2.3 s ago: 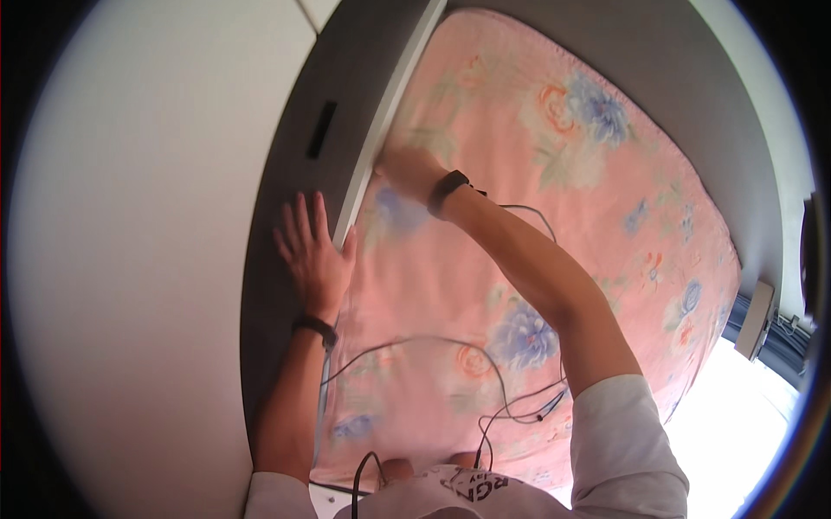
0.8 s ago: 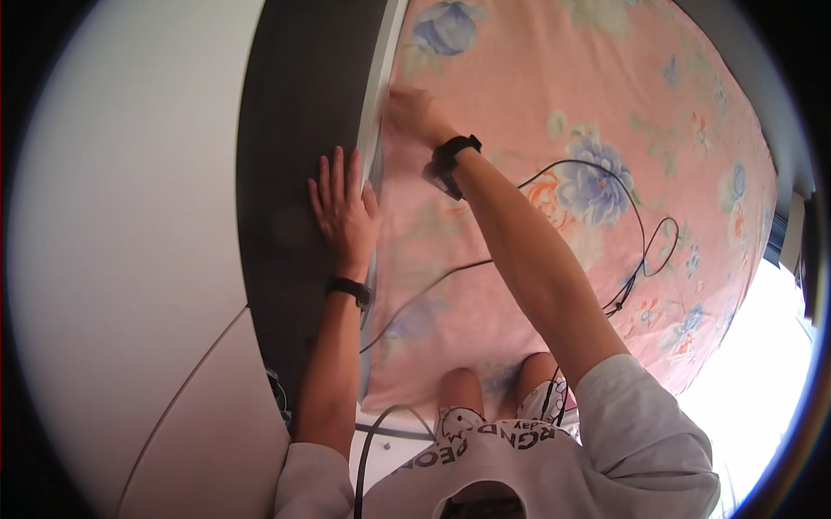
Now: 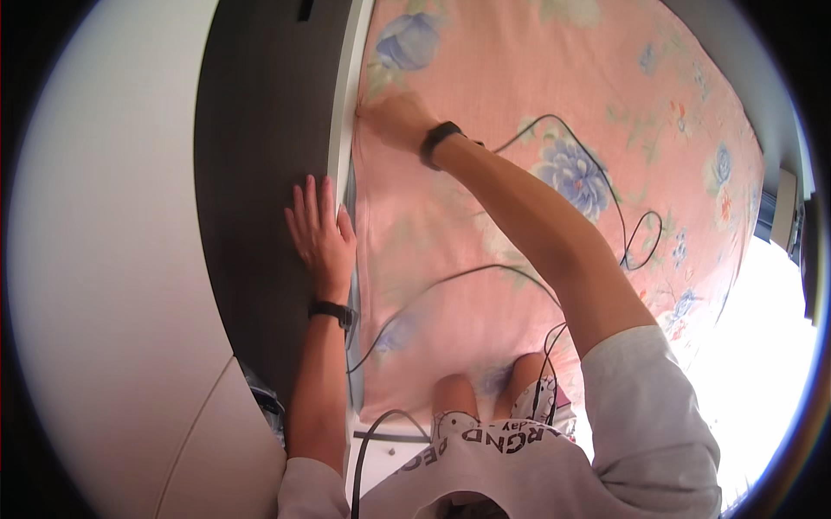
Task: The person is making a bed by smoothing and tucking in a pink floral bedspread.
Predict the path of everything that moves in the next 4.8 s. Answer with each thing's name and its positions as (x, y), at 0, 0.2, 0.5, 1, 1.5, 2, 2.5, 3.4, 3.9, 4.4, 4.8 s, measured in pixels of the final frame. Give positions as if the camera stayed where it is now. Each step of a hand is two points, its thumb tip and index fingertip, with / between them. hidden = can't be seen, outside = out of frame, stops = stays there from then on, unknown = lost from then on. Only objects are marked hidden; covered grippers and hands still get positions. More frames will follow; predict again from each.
pink floral bedspread: (552, 175) (558, 164) (563, 165) (563, 156) (562, 167) (550, 179) (537, 189) (543, 182) (545, 178) (554, 163) (565, 146)
right hand: (382, 118)/(377, 117) (389, 91)/(373, 82) (383, 82)/(382, 80) (379, 58)/(381, 53) (370, 148)/(373, 146) (360, 152)/(360, 152) (368, 177)/(353, 155) (356, 171)/(358, 153) (353, 177)/(353, 169) (369, 136)/(371, 126) (349, 215)/(355, 204)

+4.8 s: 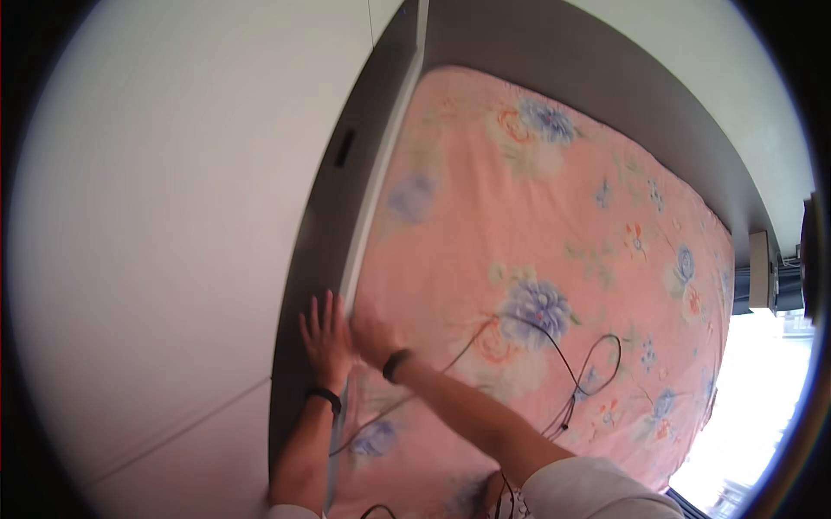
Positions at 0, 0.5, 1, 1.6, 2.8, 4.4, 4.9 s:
pink floral bedspread: (532, 285) (527, 313) (527, 313) (568, 399) (531, 391) (491, 361) (530, 336)
left hand: (337, 325)/(329, 298) (338, 324)/(330, 296) (383, 517)/(387, 505) (347, 497)/(328, 488) (300, 498)/(296, 494) (342, 347)/(330, 323) (349, 346)/(338, 322)
right hand: (345, 334)/(350, 326) (400, 466)/(408, 447) (466, 507)/(469, 493) outside outside (364, 300)/(373, 285) (374, 271)/(380, 253)

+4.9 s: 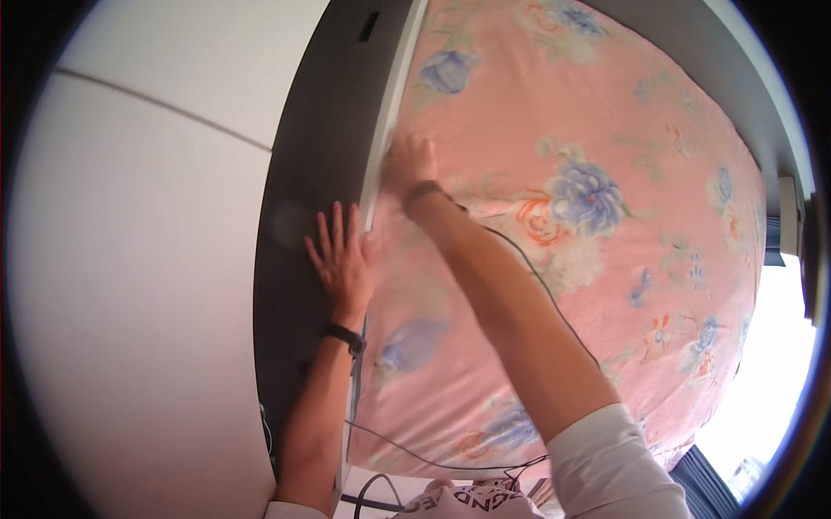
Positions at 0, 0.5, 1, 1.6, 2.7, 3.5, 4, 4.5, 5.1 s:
pink floral bedspread: (571, 227) (554, 225) (558, 231) (559, 243) (545, 258) (543, 269) (536, 272) stops
left hand: (365, 237)/(351, 207) (345, 247)/(331, 218) unknown
right hand: (391, 162)/(396, 143) (387, 125)/(380, 118) (375, 189)/(379, 184) (373, 214)/(375, 207) (381, 232)/(384, 229) (370, 265)/(375, 260) (373, 259)/(373, 252) (359, 251)/(367, 245) (374, 265)/(371, 259)

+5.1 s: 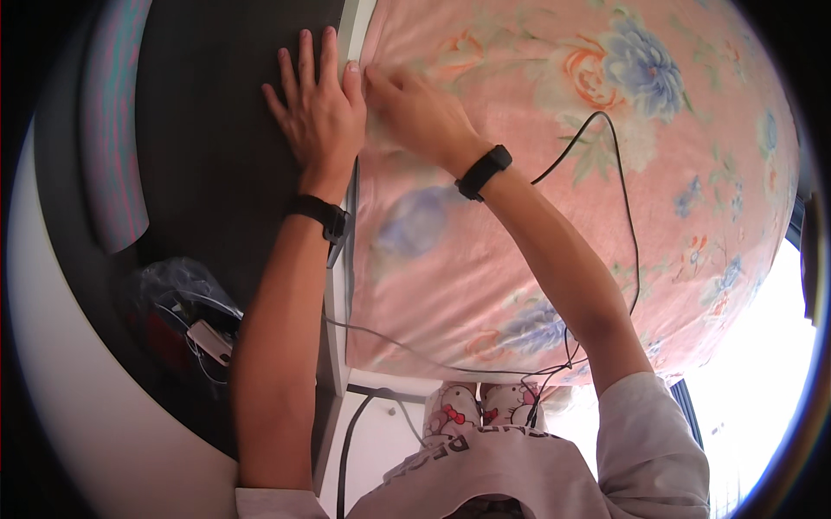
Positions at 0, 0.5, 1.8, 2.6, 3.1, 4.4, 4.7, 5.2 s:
pink floral bedspread: (591, 143) (585, 168) (612, 125) (607, 234) (623, 214) (490, 287) (484, 299) (484, 307)
left hand: (354, 68)/(333, 32) (358, 63)/(335, 27) (351, 65)/(332, 29) (419, 162)/(400, 137) (342, 202)/(351, 172) (355, 208)/(357, 168) (340, 213)/(341, 173) (344, 225)/(365, 156)
right hand: (386, 104)/(382, 96) (387, 77)/(396, 72) (370, 180)/(370, 175) (509, 396)/(513, 387) (487, 440)/(486, 433) (351, 339)/(342, 336) (357, 356)/(345, 358) (356, 365)/(354, 367)

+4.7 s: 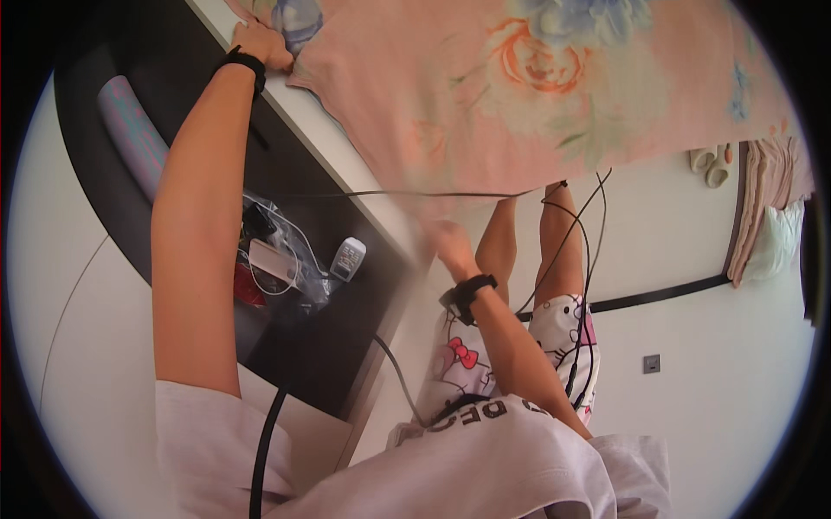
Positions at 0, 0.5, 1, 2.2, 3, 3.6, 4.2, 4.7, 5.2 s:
pink floral bedspread: (532, 58) (534, 63) (505, 39) outside (488, 32) (494, 53) (488, 56) (475, 50) (453, 49)
left hand: (283, 70)/(269, 50) (284, 73)/(266, 26) (289, 78)/(270, 43) (304, 94)/(292, 78) (340, 106)/(348, 93) (345, 117)/(338, 126) (341, 93)/(334, 109) (305, 99)/(296, 112) (296, 86)/(288, 99)
right hand: (428, 221)/(428, 238) (425, 231)/(438, 242) (439, 239)/(441, 238) (347, 147)/(346, 144) (357, 153)/(356, 158) (479, 202)/(489, 203) (496, 206)/(498, 203) (495, 198)/(489, 203) (492, 184)/(486, 193)

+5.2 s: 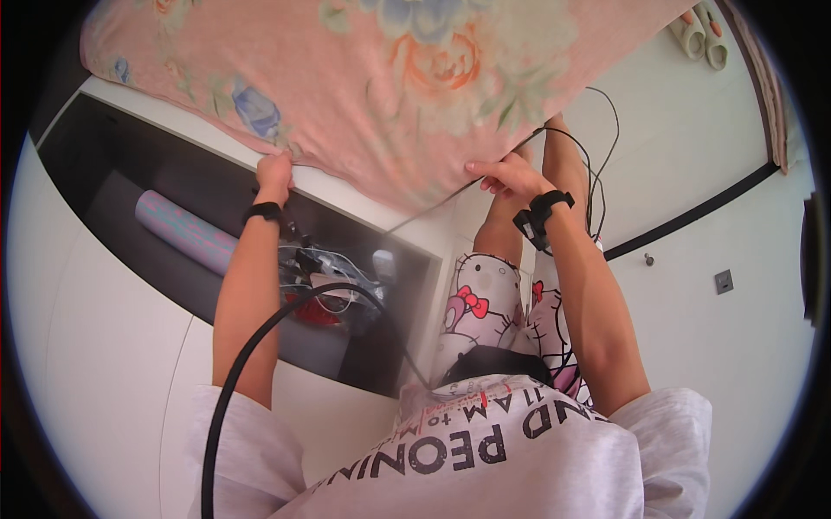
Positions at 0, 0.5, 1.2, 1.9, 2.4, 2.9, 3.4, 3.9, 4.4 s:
pink floral bedspread: (390, 65) (397, 83) (413, 66) (402, 73) (408, 68) (384, 24) outside hidden hidden
left hand: (291, 150)/(290, 161) (296, 145)/(289, 150) (347, 177)/(343, 170) (351, 183)/(346, 185) (348, 199)/(360, 178) (383, 221)/(383, 189) (381, 221)/(374, 187) (479, 212)/(467, 202) (522, 211)/(526, 214)
right hand: (469, 166)/(477, 172) (486, 184)/(497, 196) (470, 218)/(473, 221) (369, 203)/(371, 209) (378, 189)/(384, 195) (407, 218)/(407, 217) (417, 204)/(412, 190) (689, 357)/(684, 354) (745, 313)/(744, 309)

